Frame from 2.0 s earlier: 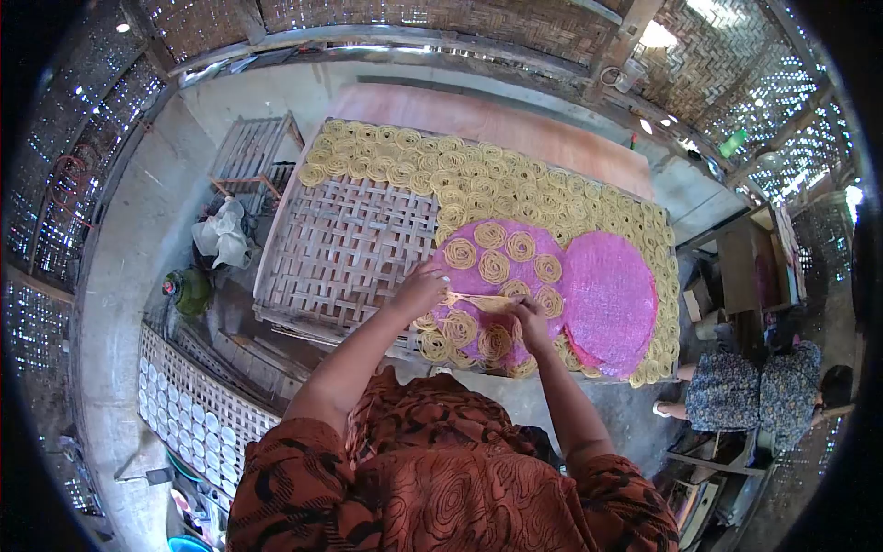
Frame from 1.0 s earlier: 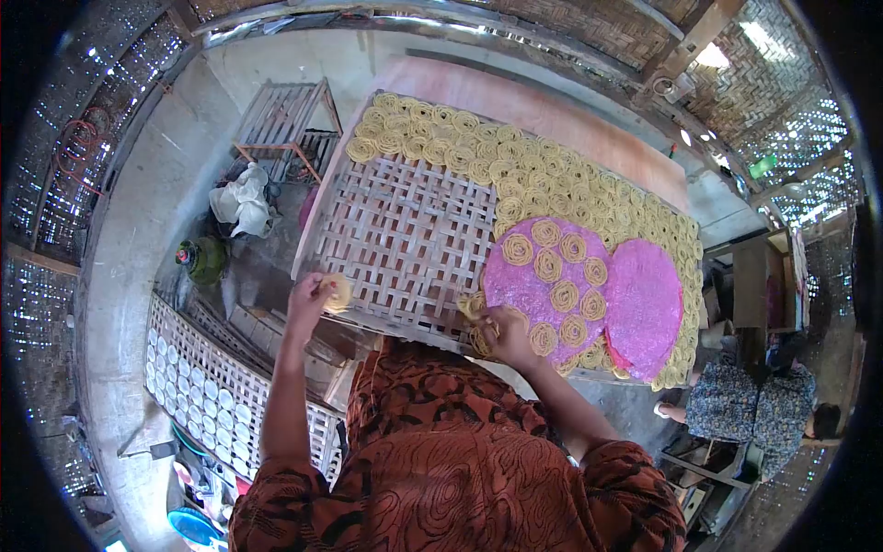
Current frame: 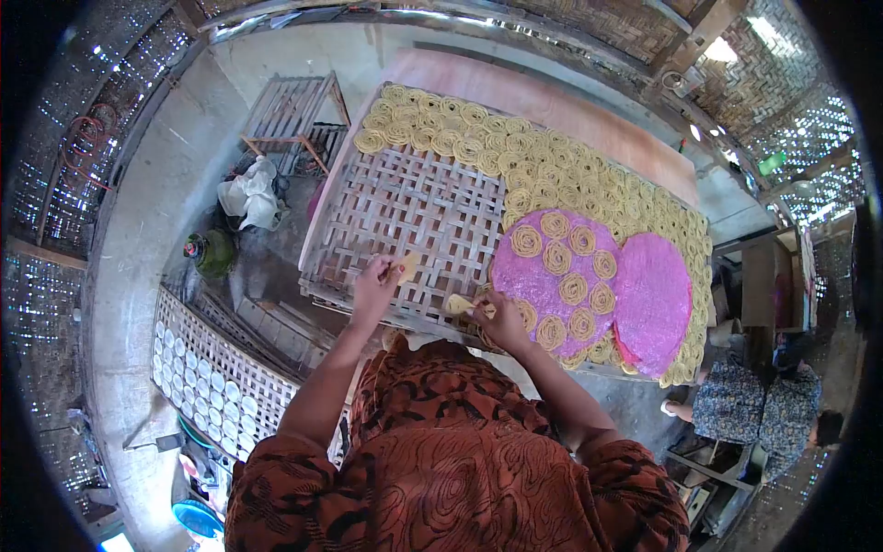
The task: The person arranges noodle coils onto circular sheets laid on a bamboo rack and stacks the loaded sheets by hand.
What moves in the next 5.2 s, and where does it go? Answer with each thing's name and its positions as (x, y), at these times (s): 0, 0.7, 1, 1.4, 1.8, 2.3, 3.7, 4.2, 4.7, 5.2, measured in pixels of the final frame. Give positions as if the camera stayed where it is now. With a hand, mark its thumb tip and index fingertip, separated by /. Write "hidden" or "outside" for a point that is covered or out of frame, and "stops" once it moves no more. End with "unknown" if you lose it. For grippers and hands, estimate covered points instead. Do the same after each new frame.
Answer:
yellow noodle coil: (404, 268) (438, 292) (435, 313) stops
yellow noodle coil: (521, 315) (521, 315) (522, 315) (514, 320) (407, 293) (409, 302) stops
yellow noodle coil: (527, 241) (527, 241) (527, 241) (527, 241) (527, 241) (525, 240) (377, 299) stops
yellow noodle coil: (557, 257) (557, 257) (557, 257) (557, 257) (557, 257) (557, 257) (557, 257) (555, 255) (511, 272) (350, 285)
left hand: (399, 270)/(398, 265) (432, 304)/(437, 295) (436, 332)/(442, 317) (426, 324)/(430, 310) (343, 324)/(344, 313) (359, 369)/(358, 363) (417, 334)/(417, 320) (385, 352)/(384, 333) (305, 358)/(307, 328) (305, 367)/(300, 347)
right hand: (473, 315)/(479, 309) (496, 329)/(495, 312) (532, 314)/(535, 302) (510, 312)/(516, 300) (415, 303)/(407, 290) (534, 238)/(535, 225) (585, 247)/(583, 241) (553, 249)/(558, 251) (519, 260)/(518, 253) (354, 292)/(336, 287)

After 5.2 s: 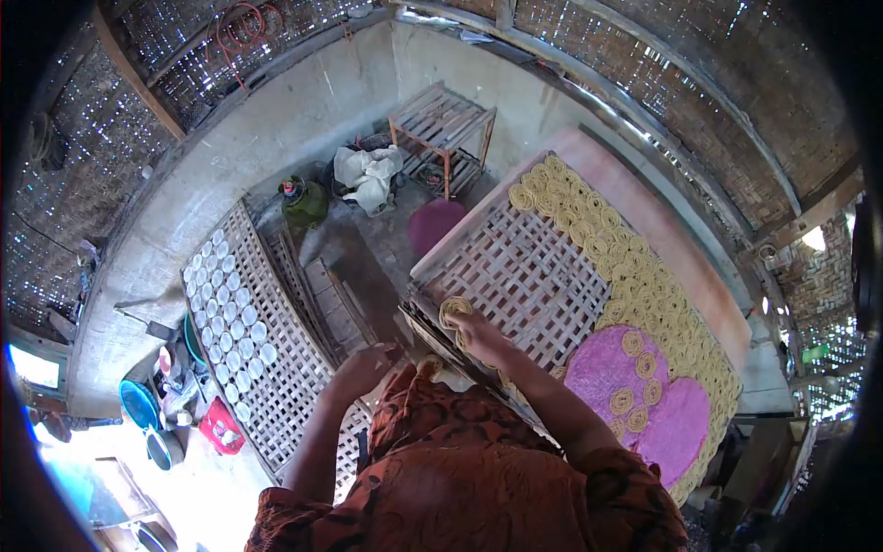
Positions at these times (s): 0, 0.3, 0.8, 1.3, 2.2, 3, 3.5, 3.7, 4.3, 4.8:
yellow noodle coil: (633, 344) (633, 344) (631, 344) (470, 315) (440, 296) stops
yellow noodle coil: (646, 366) (646, 366) (646, 366) (646, 366) (655, 366) (594, 366) stops
yellow noodle coil: (591, 428) (591, 428) (591, 428) (591, 428) (591, 428) (600, 425) (607, 422) (556, 367) (549, 366) hidden
yellow noodle coil: (622, 400) (622, 400) (622, 400) (622, 400) (622, 400) (622, 400) (620, 401) (618, 401) (615, 402) (560, 370)
left hand: (395, 366)/(397, 346) (382, 371)/(382, 359) (350, 438)/(344, 440) (368, 413)/(367, 411) (480, 349)/(486, 344) (599, 426)/(604, 416) (600, 421)/(599, 414) (558, 361)/(556, 353) (556, 402)/(564, 381) (580, 433)/(593, 411)
right hand: (466, 324)/(453, 311) (585, 329)/(587, 313) (642, 343)/(647, 347) (494, 312)/(491, 300) (655, 374)/(655, 377) (568, 368)/(566, 359) (598, 388)/(597, 380) (608, 382)/(608, 375) (626, 401)/(629, 391) (579, 372)/(578, 364)

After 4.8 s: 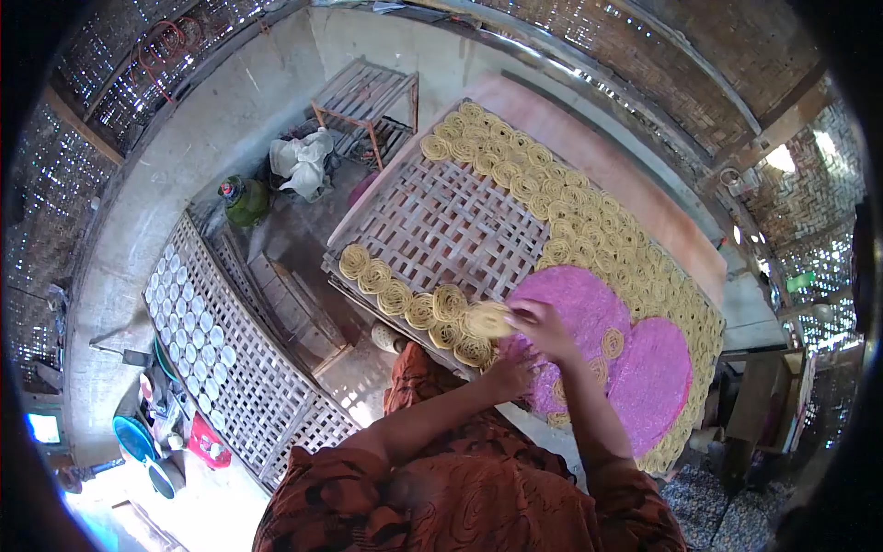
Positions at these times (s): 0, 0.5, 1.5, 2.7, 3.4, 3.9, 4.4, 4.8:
pink round mesh sheet: (566, 337) (566, 337) (566, 337) (566, 337) (561, 344) (427, 312) (405, 302) (405, 302)
yellow noodle coil: (613, 344) (613, 344) (604, 301) (408, 266) hidden hidden hidden hidden
yellow noodle coil: hidden hidden hidden (594, 371) (627, 317) (380, 241) (378, 244) (369, 235)
yellow noodle coil: hidden hidden hidden (568, 392) (575, 394) (364, 312) (347, 258) (346, 227)
left hand: (533, 391)/(544, 365) (513, 376)/(520, 361) (572, 377)/(573, 365) (570, 382)/(575, 374) (567, 389)/(569, 383) (340, 312)/(343, 307) (351, 281)/(348, 276) (329, 292)/(329, 286)
right hand: (508, 319)/(507, 311) (555, 305)/(554, 288) (608, 297)/(609, 290) (590, 383)/(601, 368) (635, 305)/(632, 302) (388, 224)/(385, 224) (365, 247)/(368, 242) (408, 234)/(406, 215)

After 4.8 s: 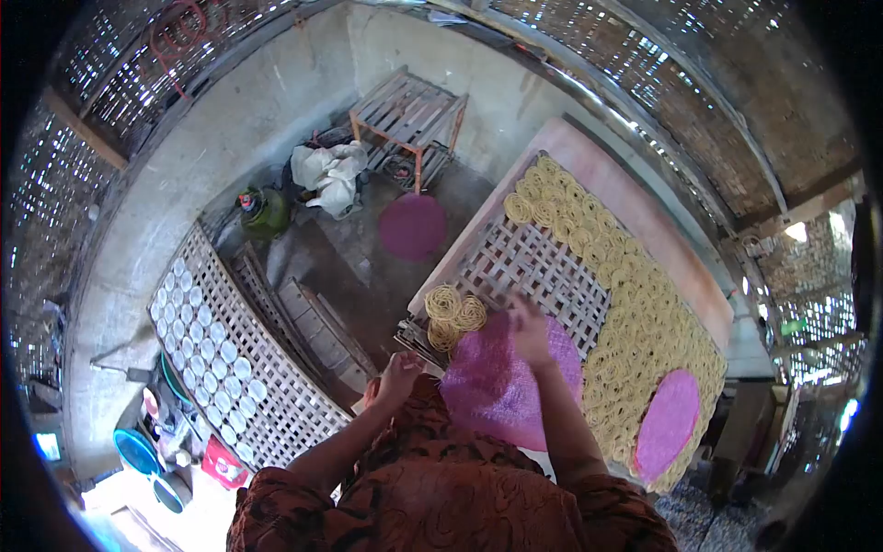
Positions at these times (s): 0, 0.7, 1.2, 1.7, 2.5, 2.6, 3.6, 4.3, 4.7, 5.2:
pink round mesh sheet: (508, 382) (554, 420) (678, 441) (661, 425) (673, 429) (673, 430) hidden hidden hidden outside
stack of pink and red mesh sheets: (668, 424) (668, 424) (668, 424) (668, 424) (679, 420) (679, 422) hidden hidden hidden outside
left hand: (418, 364)/(415, 356) (386, 398)/(385, 390) (607, 479)/(611, 473) (619, 464)/(619, 460) (646, 436)/(647, 436) (645, 437)/(645, 437) unknown
right hand: (512, 317)/(510, 298) (613, 424)/(616, 417) (690, 480)/(691, 475) (669, 468)/(671, 470) (687, 459)/(689, 455) (687, 459)/(689, 454) unknown

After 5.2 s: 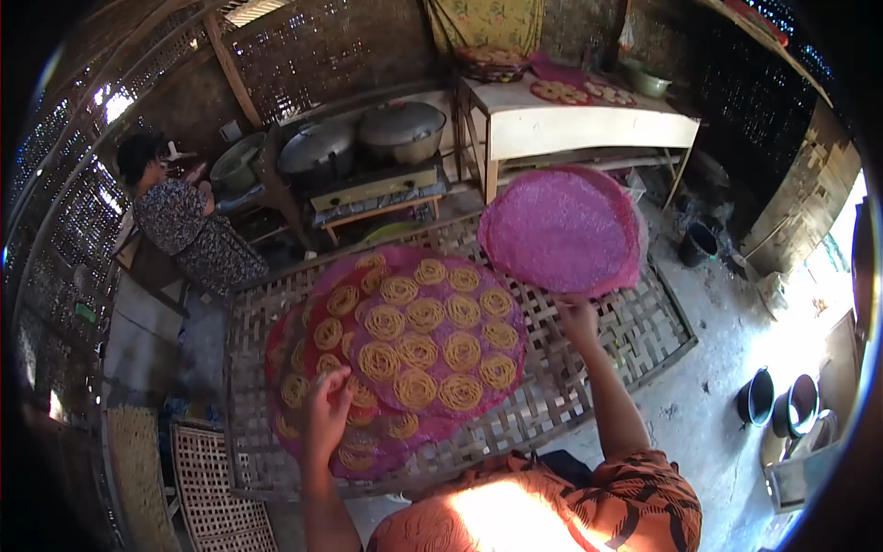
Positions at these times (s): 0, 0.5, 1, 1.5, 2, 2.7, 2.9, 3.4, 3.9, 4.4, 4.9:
pink mesh sheet with noodle coils: (437, 335) (438, 342) (439, 335) (437, 335) (434, 335) (439, 335) (450, 334) (451, 267) (311, 546) outside outside
left hand: (349, 389)/(345, 375) (347, 367)/(343, 363) (369, 361)/(365, 358) (363, 357)/(360, 354) (360, 368)/(351, 365) (373, 358)/(363, 357) (379, 349)/(375, 347) (280, 310)/(294, 299) outside outside outside
right hand: (566, 304)/(566, 299) (523, 308)/(529, 306) (516, 305)/(525, 301) (516, 307)/(523, 310) (520, 308)/(523, 306) (518, 308)/(523, 309) (515, 304)/(520, 303) (557, 135)/(545, 132) (275, 520)/(270, 517) outside (141, 524)/(141, 525)

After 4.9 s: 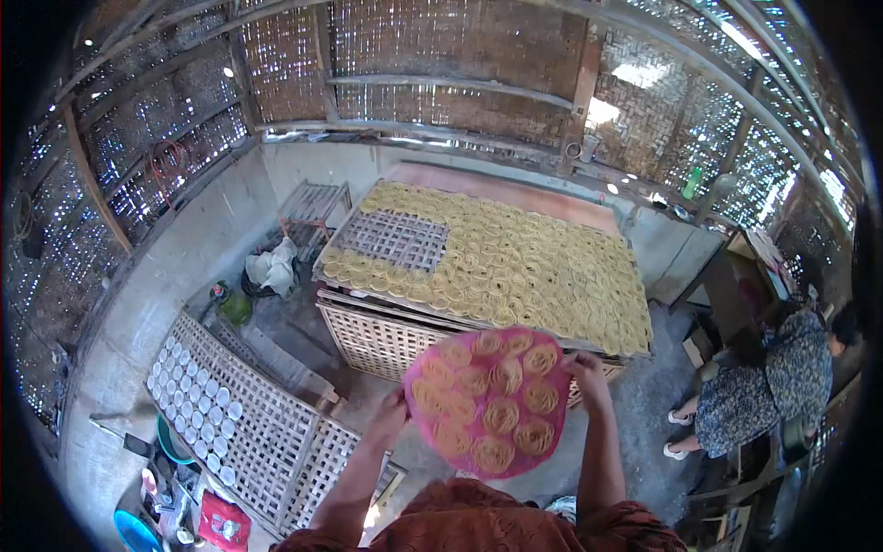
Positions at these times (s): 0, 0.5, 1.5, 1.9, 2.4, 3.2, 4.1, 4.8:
pink mesh sheet with noodle coils: (487, 400) (494, 282) (486, 275) stops
yellow noodle coil: hidden (467, 251) (447, 238) (424, 247) (425, 252) (425, 252) (425, 252) hidden
yellow noodle coil: hidden hidden hidden hidden (458, 276) (429, 239) stops
yellow noodle coil: hidden hidden hidden (445, 272) (445, 276) (446, 282) (394, 226) (398, 242)
yellow noodle coil: hidden hidden hidden (474, 255) (474, 255) (474, 255) (481, 269) (434, 238)
left hand: (414, 398)/(422, 392) (444, 294)/(444, 292) (454, 260)/(451, 255) (394, 268)/(392, 263) (446, 285)/(445, 281) (453, 285)/(450, 279) (402, 234)/(399, 232) (407, 258)/(406, 253)
right hand: (565, 366)/(565, 366) (543, 262)/(545, 262) (450, 238)/(452, 233) (428, 252)/(423, 243) (463, 268)/(467, 268) (439, 245)/(432, 236) (488, 267)/(493, 266) (440, 234)/(440, 234)

